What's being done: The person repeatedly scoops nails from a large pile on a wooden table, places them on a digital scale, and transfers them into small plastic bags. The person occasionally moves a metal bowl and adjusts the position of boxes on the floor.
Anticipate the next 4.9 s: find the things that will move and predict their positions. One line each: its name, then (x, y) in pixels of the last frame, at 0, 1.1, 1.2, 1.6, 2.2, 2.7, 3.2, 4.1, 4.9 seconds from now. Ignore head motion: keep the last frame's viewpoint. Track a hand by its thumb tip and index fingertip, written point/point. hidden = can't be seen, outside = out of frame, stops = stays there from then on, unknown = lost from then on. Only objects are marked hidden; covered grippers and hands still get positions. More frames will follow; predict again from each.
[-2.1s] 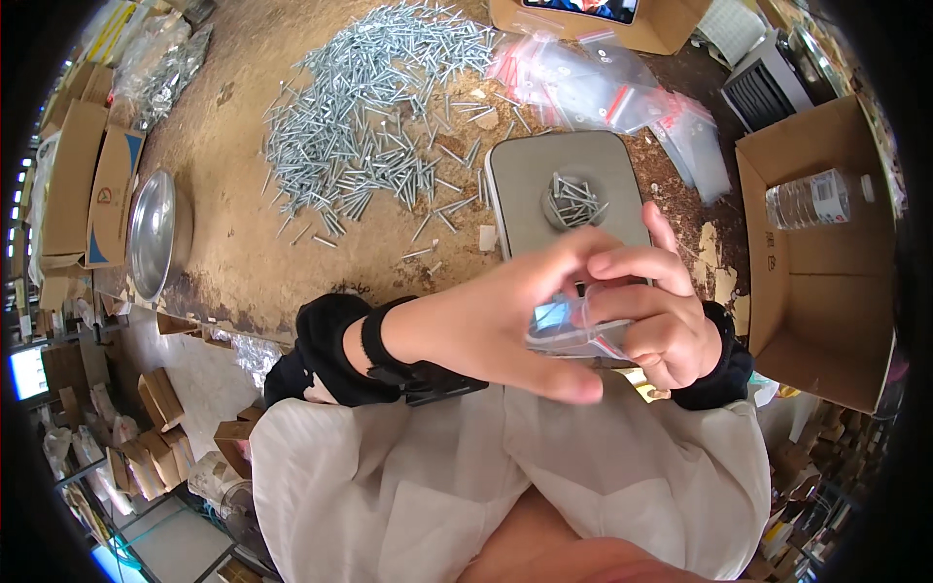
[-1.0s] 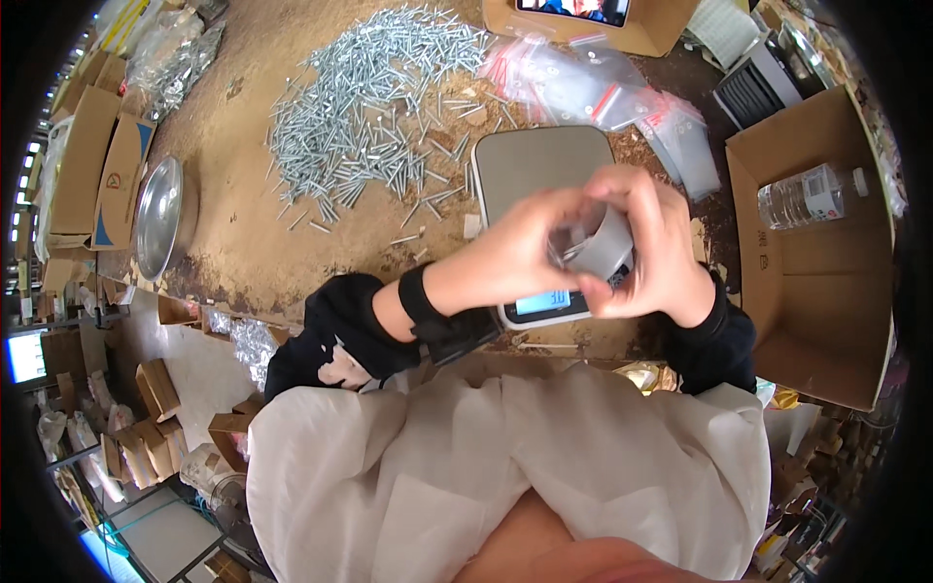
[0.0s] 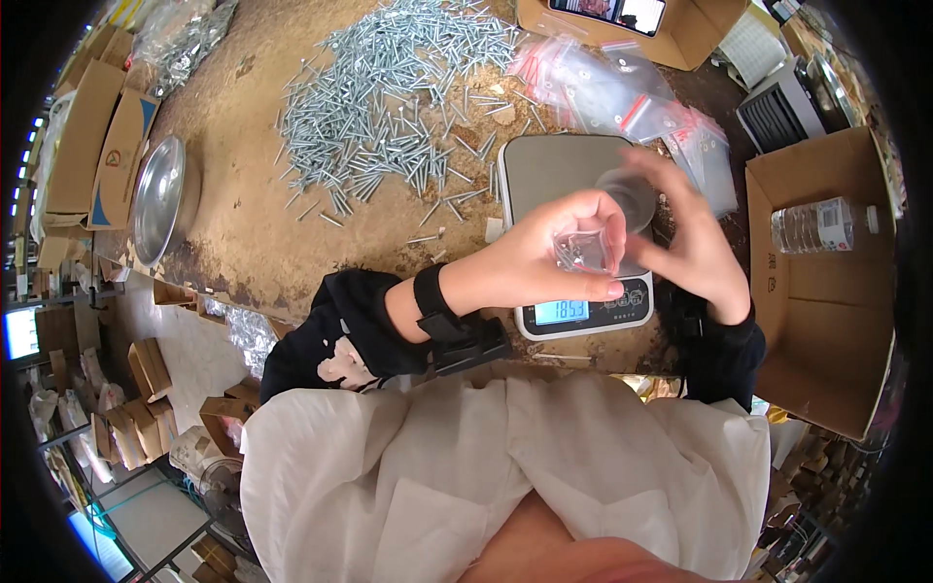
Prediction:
small clear zip bag: (585, 251) (615, 313) (615, 313) (605, 285) (160, 175) hidden hidden hidden hidden
bunch of silver nails: (583, 257) hidden hidden hidden (170, 187) hidden hidden hidden hidden
left hand: (618, 298)/(619, 247) (596, 309)/(590, 302) (596, 310)/(591, 303) (577, 270)/(569, 275) (128, 205)/(136, 191) (249, 162)/(219, 148) (428, 177)/(427, 121) (455, 131)/(458, 122) (609, 251)/(613, 240)
right hand: (635, 237)/(635, 150) (607, 301)/(622, 295) (607, 302)/(621, 297) (625, 298)/(647, 301) (642, 261)/(661, 270) (650, 241)/(668, 253) (621, 248)/(636, 254) (635, 234)/(654, 167) (604, 252)/(618, 188)

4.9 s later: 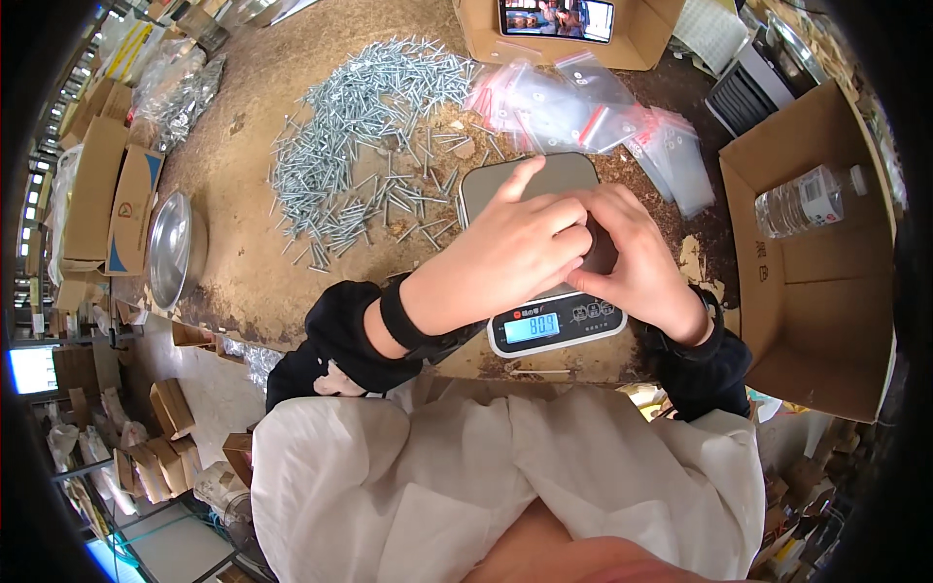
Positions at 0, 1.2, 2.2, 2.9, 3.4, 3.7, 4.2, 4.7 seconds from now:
small clear zip bag: hidden hidden hidden hidden hidden hidden (683, 168) (611, 227)
pinch of silver nails: hidden hidden hidden hidden (408, 202) (424, 182) hidden hidden
left hand: (572, 265)/(573, 254) (408, 181)/(395, 168) (404, 187)/(400, 175) (386, 220)/(378, 197) (405, 206)/(402, 199) (419, 193)/(416, 188) (565, 238)/(567, 204) (574, 247)/(573, 273)
right hand: (570, 266)/(572, 203) (692, 138)/(692, 133) (675, 149)/(677, 144) (668, 151)/(671, 143) (667, 153)/(669, 146) (664, 150)/(665, 141) (667, 152)/(668, 142) (615, 276)/(621, 269)

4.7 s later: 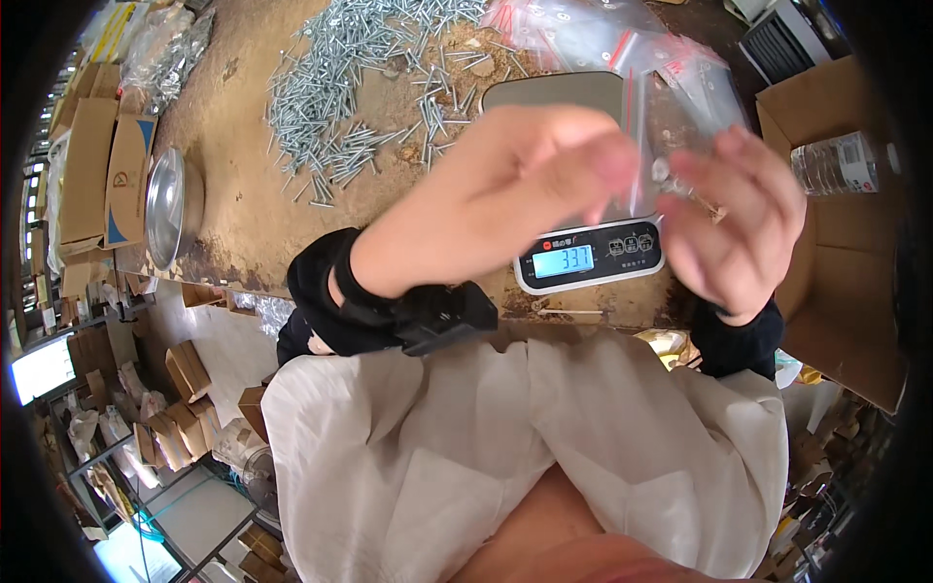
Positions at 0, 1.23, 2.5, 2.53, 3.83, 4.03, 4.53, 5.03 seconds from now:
small translucent plastic cup: (597, 157) (597, 157) (597, 157) (597, 157) (671, 214) (684, 186) hidden hidden
small clear zip bag: (663, 146) (603, 220) (506, 109) (507, 110) (615, 220) (608, 206) (613, 179) (661, 218)
bunch of silver nails: (594, 160) (594, 160) (594, 160) (594, 160) (616, 220) (606, 207) (627, 215) (654, 226)
left hand: (628, 161)/(620, 197) (582, 188)/(565, 200) (524, 112)/(531, 71) (525, 114)/(532, 75) (645, 265)/(640, 230) (645, 250)/(641, 218) (614, 213)/(676, 130) (629, 202)/(635, 198)
right hand: (663, 206)/(674, 197) (623, 245)/(626, 245) (607, 204)/(612, 84) (606, 205)/(609, 85) (694, 244)/(630, 128) (719, 194)/(651, 105) (603, 220)/(607, 128) (684, 239)/(694, 224)

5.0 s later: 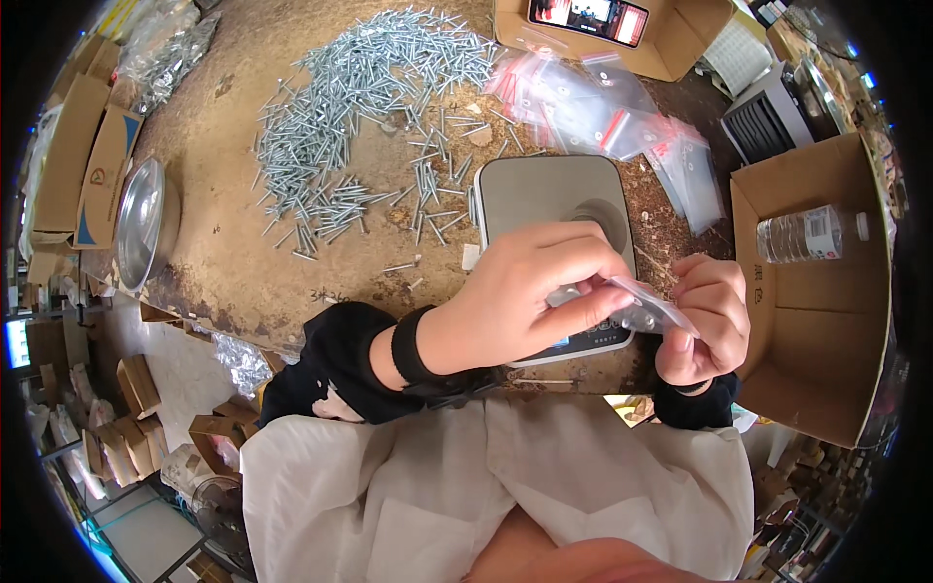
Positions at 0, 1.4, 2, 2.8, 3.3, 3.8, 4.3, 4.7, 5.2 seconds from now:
small clear zip bag: (641, 308) (601, 334) (138, 197) hidden hidden hidden hidden hidden hidden
bunch of silver nails: hidden hidden hidden hidden hidden (318, 164) (300, 142) (521, 192) (603, 252)
left hand: (616, 294)/(621, 290) (578, 317)/(551, 319) (120, 219)/(123, 216) (330, 195)/(303, 121) (312, 158)/(294, 130) (335, 177)/(327, 147) (316, 144)/(319, 134) (535, 203)/(541, 187) (582, 281)/(592, 269)
right hand: (660, 326)/(669, 311) (625, 347)/(637, 340) (620, 326)/(638, 323) (613, 277)/(635, 211) (611, 277)/(627, 215) (612, 275)/(623, 219) (602, 269)/(619, 194) (574, 280)/(582, 207) (575, 285)/(585, 212)

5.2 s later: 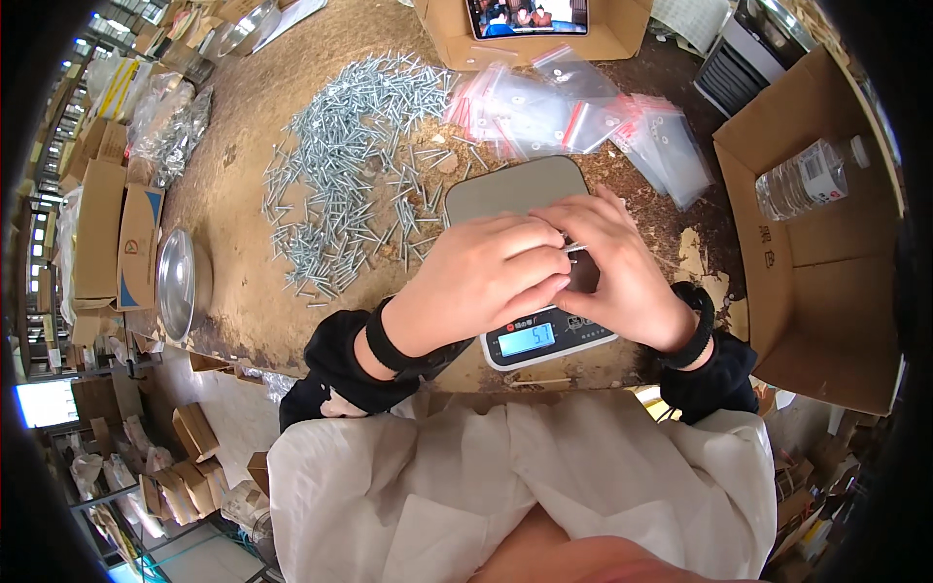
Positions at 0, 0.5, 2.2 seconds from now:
small clear zip bag: hidden (671, 153) (589, 361)
bunch of silver nails: (570, 249) (538, 255) (538, 255)
left hand: (553, 281)/(557, 268) (480, 220)/(490, 204) (543, 390)/(551, 365)
right hand: (553, 285)/(543, 214) (676, 148)/(671, 115) (581, 317)/(588, 308)

